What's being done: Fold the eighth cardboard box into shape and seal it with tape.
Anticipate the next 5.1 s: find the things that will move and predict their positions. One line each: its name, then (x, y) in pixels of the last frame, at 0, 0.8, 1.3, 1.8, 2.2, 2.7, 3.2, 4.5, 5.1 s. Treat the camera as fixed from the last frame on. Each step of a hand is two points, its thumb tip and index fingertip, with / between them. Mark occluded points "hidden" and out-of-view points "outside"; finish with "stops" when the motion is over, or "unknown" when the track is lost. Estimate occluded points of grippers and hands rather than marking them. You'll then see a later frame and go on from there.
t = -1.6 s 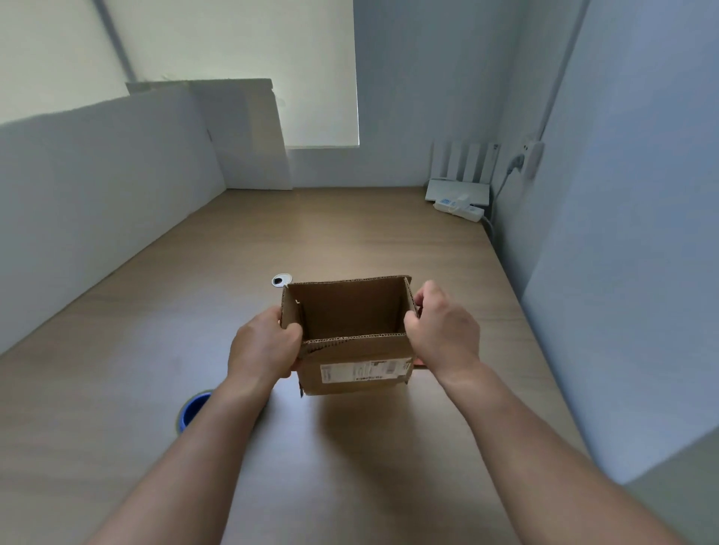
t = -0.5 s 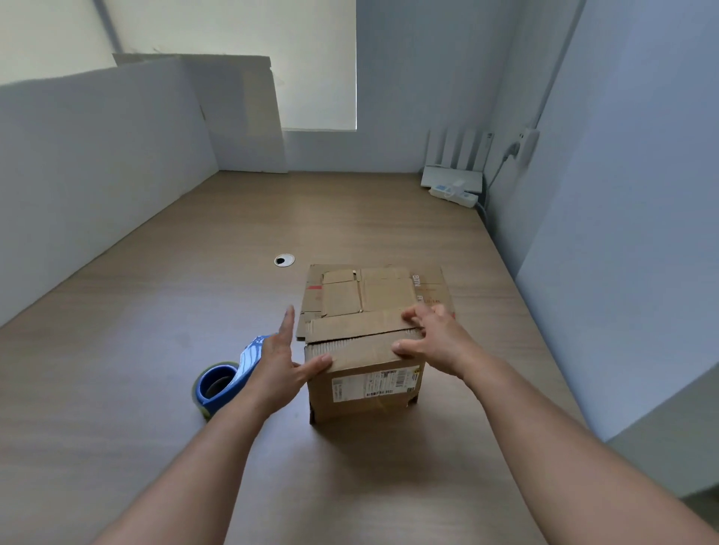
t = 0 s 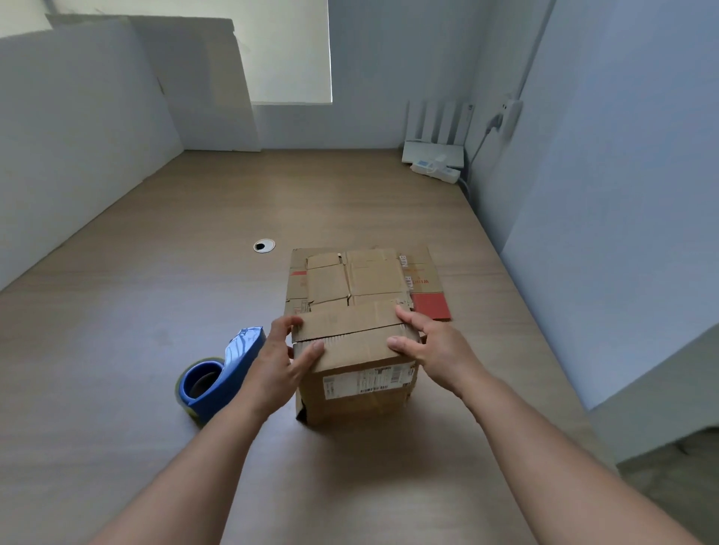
small brown cardboard box with white label: (355, 360) (344, 364) (344, 363) (339, 364) (343, 364) (355, 365) stops
blue tape dispenser with clear tape roll: (222, 378) (222, 378) (222, 378) (233, 360) (279, 300) (322, 337) (326, 335) (335, 320) (309, 328)
left hand: (320, 341)/(303, 319) (314, 346)/(304, 330) (308, 348)/(307, 332) (246, 378)/(220, 375) (287, 320)/(279, 312) (315, 366)/(312, 342) (320, 364)/(312, 341) (352, 328)/(327, 326) (325, 325)/(301, 321)
right hand: (388, 335)/(397, 300) (380, 350)/(385, 322) (378, 348)/(380, 320) (378, 348)/(380, 320) (378, 348)/(380, 320) (387, 334)/(388, 296) (409, 328)/(407, 322) (384, 321)/(382, 326) (417, 305)/(412, 310)

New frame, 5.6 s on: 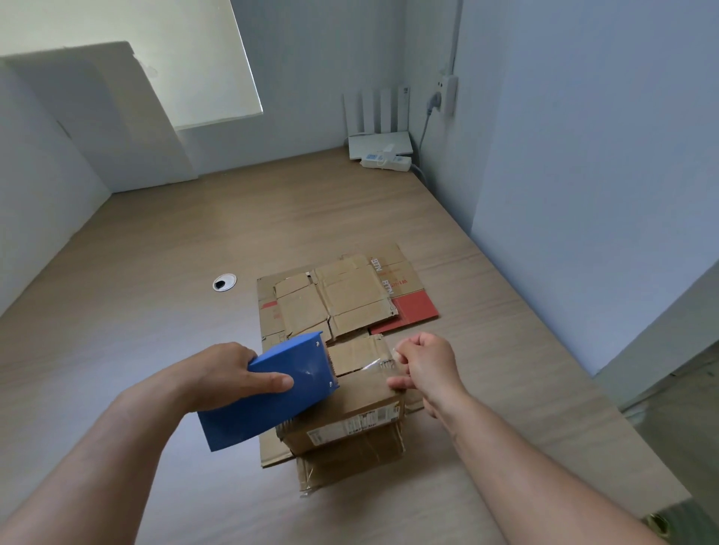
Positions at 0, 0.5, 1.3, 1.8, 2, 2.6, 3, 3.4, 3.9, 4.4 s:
small brown cardboard box with white label: (351, 402) (351, 402) (346, 404) (324, 409) (319, 408) (315, 403) (316, 411) (319, 410) (322, 414) (327, 404)
blue tape dispenser with clear tape roll: (270, 393) (273, 391) (287, 380) (167, 440) (156, 460) (193, 410) (206, 417) (193, 438) stops
left hand: (292, 372)/(266, 380) (300, 373)/(272, 378) (313, 362)/(281, 368) (173, 431)/(165, 446) (167, 450)/(157, 466) (184, 404)/(162, 408) (202, 424)/(187, 412) (306, 441)/(263, 368) (309, 448)/(261, 366) (313, 433)/(277, 369)
right hand: (402, 347)/(397, 354) (402, 354)/(398, 364) (395, 340)/(400, 371) (379, 347)/(393, 376) (378, 345)/(391, 372) (379, 343)/(388, 373) (375, 346)/(385, 376) (375, 345)/(385, 373) (373, 351)/(386, 378) (376, 331)/(388, 368)

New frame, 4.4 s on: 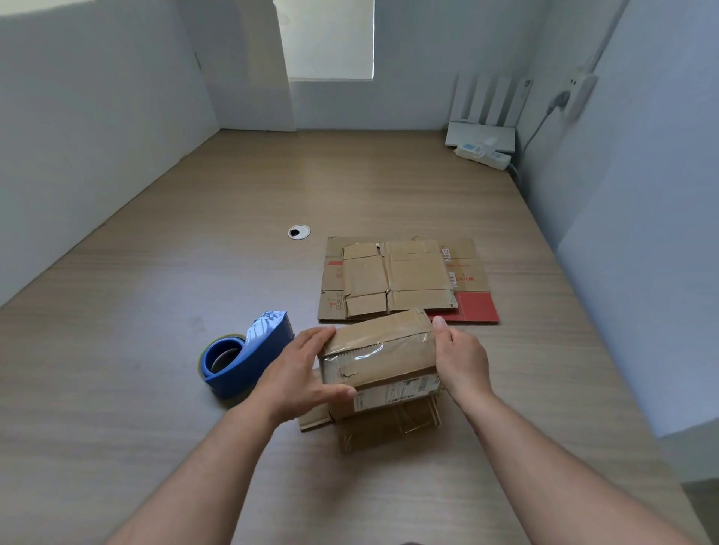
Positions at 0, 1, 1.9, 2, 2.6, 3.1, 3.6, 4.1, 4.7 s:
small brown cardboard box with white label: (380, 364) (388, 368) (384, 374) (384, 374) (383, 370) (391, 396) (393, 385) (394, 374) (395, 369)
blue tape dispenser with clear tape roll: (246, 357) (246, 357) (246, 357) (246, 357) (246, 357) (246, 357) (246, 357) (253, 346) (265, 351)
left hand: (356, 387)/(336, 321) (329, 346)/(304, 315) (337, 363)/(329, 359) (337, 352)/(328, 358) (333, 338)/(321, 362) (360, 439)/(319, 378) (396, 413)/(356, 407) (270, 353)/(250, 339) (266, 358)/(245, 364)
right hand: (438, 314)/(441, 353) (428, 324)/(433, 333) (427, 327)/(434, 336) (426, 326)/(433, 337) (416, 323)/(427, 337) (405, 314)/(422, 339) (389, 366)/(386, 333) (403, 402)/(393, 354) (406, 401)/(401, 353)

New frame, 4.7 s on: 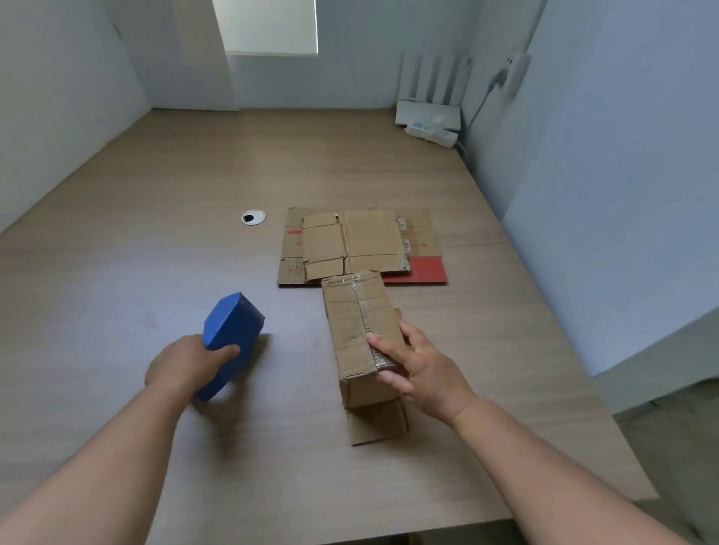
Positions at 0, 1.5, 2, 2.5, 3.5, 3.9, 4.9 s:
blue tape dispenser with clear tape roll: (228, 340) (216, 421) (234, 413) (272, 404) (254, 358) (246, 383) (246, 383)
left hand: (231, 347)/(208, 355) (241, 434)/(209, 424) (263, 414)/(231, 409) (306, 391)/(272, 399) (256, 363)/(237, 354) (339, 384)/(319, 351) (359, 372)/(335, 369)
right hand: (375, 372)/(368, 326) (411, 344)/(412, 368) (416, 350)/(419, 374) (414, 358)/(436, 379) (397, 340)/(401, 362) (395, 339)/(400, 355) (379, 364)/(394, 348)

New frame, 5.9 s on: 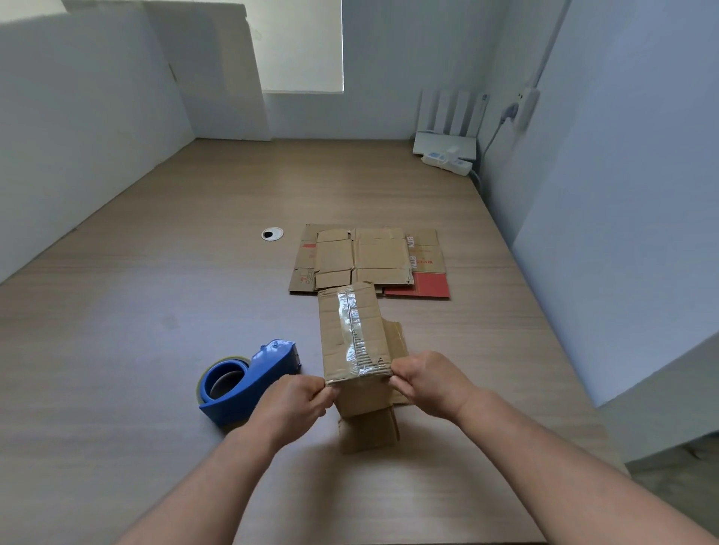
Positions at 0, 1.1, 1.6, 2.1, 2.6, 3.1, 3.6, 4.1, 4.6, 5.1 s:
small brown cardboard box with white label: (356, 352) (417, 366) (396, 344) (368, 329) (367, 329) (374, 329) stops
blue tape dispenser with clear tape roll: (247, 385) (247, 385) (247, 385) (261, 369) (270, 355) (309, 338) (296, 323) (278, 345) (271, 356) (285, 362)
left hand: (337, 381)/(332, 402) (403, 335)/(385, 302) (389, 339)/(359, 340) (275, 358)/(249, 348) (276, 366)/(260, 361) (300, 364)/(303, 328) (294, 325)/(296, 317) (305, 334)/(280, 343) (307, 343)/(273, 348) (313, 349)/(284, 352)
right hand: (387, 371)/(398, 377) (470, 374)/(420, 319) (399, 349)/(415, 341) (378, 323)/(383, 311) (380, 317)/(391, 299) (337, 318)/(335, 298) (390, 293)/(385, 301) (435, 332)/(432, 339) (417, 342)/(416, 350) (410, 329)/(417, 353)

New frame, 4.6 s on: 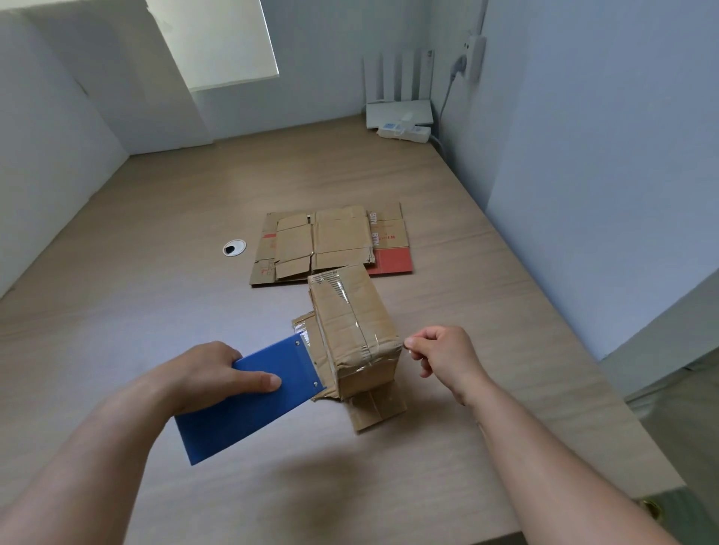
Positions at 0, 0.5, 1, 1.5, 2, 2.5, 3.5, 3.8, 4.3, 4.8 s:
small brown cardboard box with white label: (355, 336) (355, 336) (344, 343) (340, 344) (339, 343) (345, 339) (350, 337) (339, 339) stops
blue tape dispenser with clear tape roll: (249, 399) (268, 397) (241, 412) (245, 390) (228, 412) stops
left hand: (286, 377)/(251, 387) (297, 376)/(266, 385) (278, 392)/(245, 403) (253, 388)/(233, 379) (330, 356)/(331, 346) (318, 342)/(330, 358) (322, 364)/(308, 345) (307, 364)/(312, 381) (318, 370)/(312, 373) (326, 361)/(318, 352)
right hand: (407, 341)/(407, 350) (396, 330)/(409, 355) (386, 338)/(398, 354) (380, 332)/(387, 343) (377, 331)/(385, 347) (380, 328)/(393, 350) (382, 354)/(394, 358) (378, 363)/(380, 366) (371, 355)/(385, 356) (363, 361)/(378, 332)

